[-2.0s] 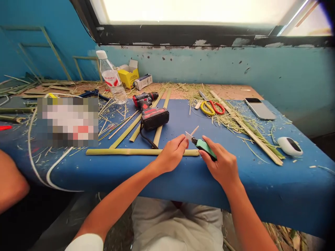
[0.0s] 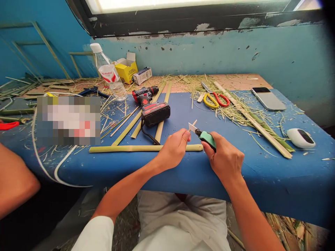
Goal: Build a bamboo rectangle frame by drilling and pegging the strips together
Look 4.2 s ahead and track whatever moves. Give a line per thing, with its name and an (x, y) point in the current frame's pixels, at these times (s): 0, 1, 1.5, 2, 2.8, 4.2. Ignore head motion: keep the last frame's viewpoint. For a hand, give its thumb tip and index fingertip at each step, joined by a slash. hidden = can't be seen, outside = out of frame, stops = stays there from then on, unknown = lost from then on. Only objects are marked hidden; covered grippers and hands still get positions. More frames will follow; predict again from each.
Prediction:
thin bamboo peg stick: (183, 138) (172, 152) (173, 159) (171, 160) (168, 167) (162, 161)
green and black utility knife: (208, 140) (202, 151) (200, 150) (216, 145) (262, 121) (237, 136)
left hand: (192, 131)/(187, 143) (182, 142)/(181, 149) (183, 143)/(180, 155) (180, 143)/(179, 153) (176, 148)/(175, 157) (172, 152)/(174, 156)
right hand: (202, 141)/(209, 134) (193, 154)/(201, 149) (191, 153)/(201, 153) (206, 149)/(217, 148) (234, 125)/(245, 131) (224, 133)/(236, 132)

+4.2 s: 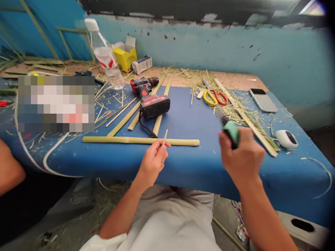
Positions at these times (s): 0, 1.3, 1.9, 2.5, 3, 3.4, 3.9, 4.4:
thin bamboo peg stick: (160, 155) (167, 158) (164, 167) (163, 159) (164, 158) (165, 158) (164, 160) (164, 165)
green and black utility knife: (232, 132) (197, 151) (242, 127) (200, 144) (207, 139) (197, 147) (198, 149) (230, 126)
left hand: (170, 147)/(171, 150) (172, 148)/(178, 152) (171, 152)/(178, 158) (169, 150)/(172, 154) (169, 150)/(173, 154) (170, 147)/(174, 155) (170, 148)/(171, 159) (168, 149)/(169, 158)
right hand: (221, 129)/(232, 129) (189, 155)/(196, 149) (225, 129)/(230, 134) (194, 145)/(204, 144) (198, 143)/(209, 142) (189, 150)/(199, 147) (190, 149)/(198, 144) (217, 126)/(228, 125)

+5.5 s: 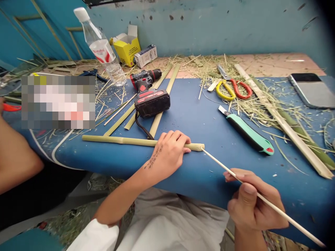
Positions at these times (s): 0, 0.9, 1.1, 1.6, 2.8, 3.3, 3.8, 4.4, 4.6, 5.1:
thin bamboo peg stick: (251, 190) (232, 198) (234, 199) (230, 197) (219, 179) (199, 165) (183, 165) (183, 163) (182, 160) (180, 158)
green and black utility knife: (248, 132) (248, 132) (248, 132) (248, 132) (248, 132) (248, 132) (243, 126) (222, 150) (220, 152) (220, 153)
flat bamboo strip with drilled hole: (142, 142) (137, 145) (136, 145) (132, 145) (125, 151) (129, 147) stops
left hand: (188, 146)/(188, 146) (186, 143)/(185, 146) (186, 143)/(185, 146) (185, 143)/(185, 146) (180, 142)/(189, 141) (203, 156)/(204, 155) (195, 150)/(194, 158) (194, 151)/(193, 157) (191, 149)/(193, 157) (191, 148)/(193, 155)
right hand: (244, 183)/(242, 175) (221, 191)/(222, 183) (224, 190)/(224, 183) (219, 189)/(220, 180) (220, 190)/(217, 180) (197, 182)/(200, 166) (239, 132)/(249, 123) (217, 155)/(221, 136) (217, 158)/(220, 138) (216, 158)/(219, 140)

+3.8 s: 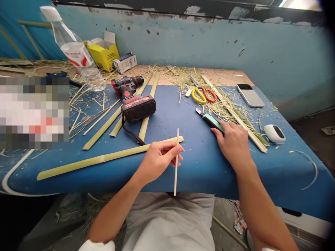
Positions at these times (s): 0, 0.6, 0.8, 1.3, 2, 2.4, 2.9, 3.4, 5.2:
thin bamboo peg stick: (176, 161) (176, 159) (174, 157) (173, 156) (168, 156) (170, 155) (168, 155) (168, 155) (232, 158)
green and black utility knife: (215, 123) (204, 143) (203, 145) (203, 146) (204, 146) (205, 145) (200, 148) (213, 138) (212, 133)
left hand: (185, 146)/(184, 153) (184, 147)/(183, 153) (182, 146)/(183, 153) (181, 146)/(182, 152) (178, 145)/(180, 152) (178, 145)/(181, 150) (178, 146)/(178, 152) (178, 147)/(178, 152) (164, 140)/(166, 135)
right hand: (213, 128)/(218, 121) (200, 149)/(202, 133) (201, 151)/(202, 134) (200, 151)/(201, 135) (199, 152)/(202, 135) (201, 149)/(206, 133) (198, 153)/(200, 138) (208, 144)/(215, 128) (231, 164)/(226, 157)

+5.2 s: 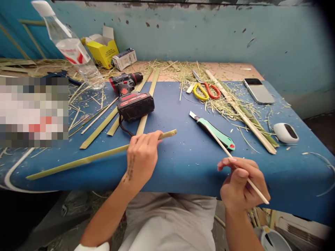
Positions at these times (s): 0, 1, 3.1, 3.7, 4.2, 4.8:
thin bamboo peg stick: (234, 162) (210, 170) (188, 179) (190, 179) (187, 181) (185, 183)
flat bamboo strip with drilled hole: (106, 153) (114, 153) (110, 162) (106, 168) (104, 167) (105, 148)
left hand: (160, 141)/(164, 135) (164, 145)/(168, 138) (155, 145)/(159, 144) (159, 145)/(160, 141) (158, 148)/(164, 146) (159, 143)/(165, 144)
right hand: (233, 167)/(228, 160) (208, 173)/(208, 166) (184, 189)/(187, 181) (189, 187)/(181, 181) (187, 186)/(184, 195) (186, 185)/(182, 198)

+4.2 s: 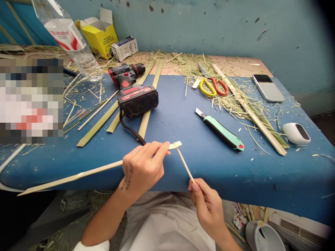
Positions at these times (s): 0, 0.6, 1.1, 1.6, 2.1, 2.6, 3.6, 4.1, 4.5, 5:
thin bamboo peg stick: (193, 181) (191, 184) (193, 201) (187, 195) (193, 179) (164, 159) (160, 155) (160, 153) (157, 150) (158, 148)
green and black utility knife: (222, 131) (222, 131) (222, 131) (222, 131) (222, 131) (219, 129) (195, 148) (193, 149) (189, 149) (188, 147)
flat bamboo strip with drilled hole: (104, 168) (105, 146) (120, 147) (111, 145) (109, 141) stops
left hand: (163, 148)/(170, 145) (164, 141)/(171, 143) (179, 151)/(183, 153) (176, 146)/(174, 150) (177, 144)/(185, 139) (175, 141)/(177, 152) (175, 145)/(171, 153) (177, 144)/(173, 148) (174, 140)/(167, 149) (175, 141)/(168, 149)
right hand: (193, 187)/(190, 196) (193, 187)/(187, 199) (192, 192)/(177, 184) (182, 195)/(177, 198) (191, 178)/(182, 180) (205, 139)/(218, 125) (189, 153)/(195, 138) (188, 153)/(193, 139) (184, 152)/(190, 139) (184, 151)/(192, 139)

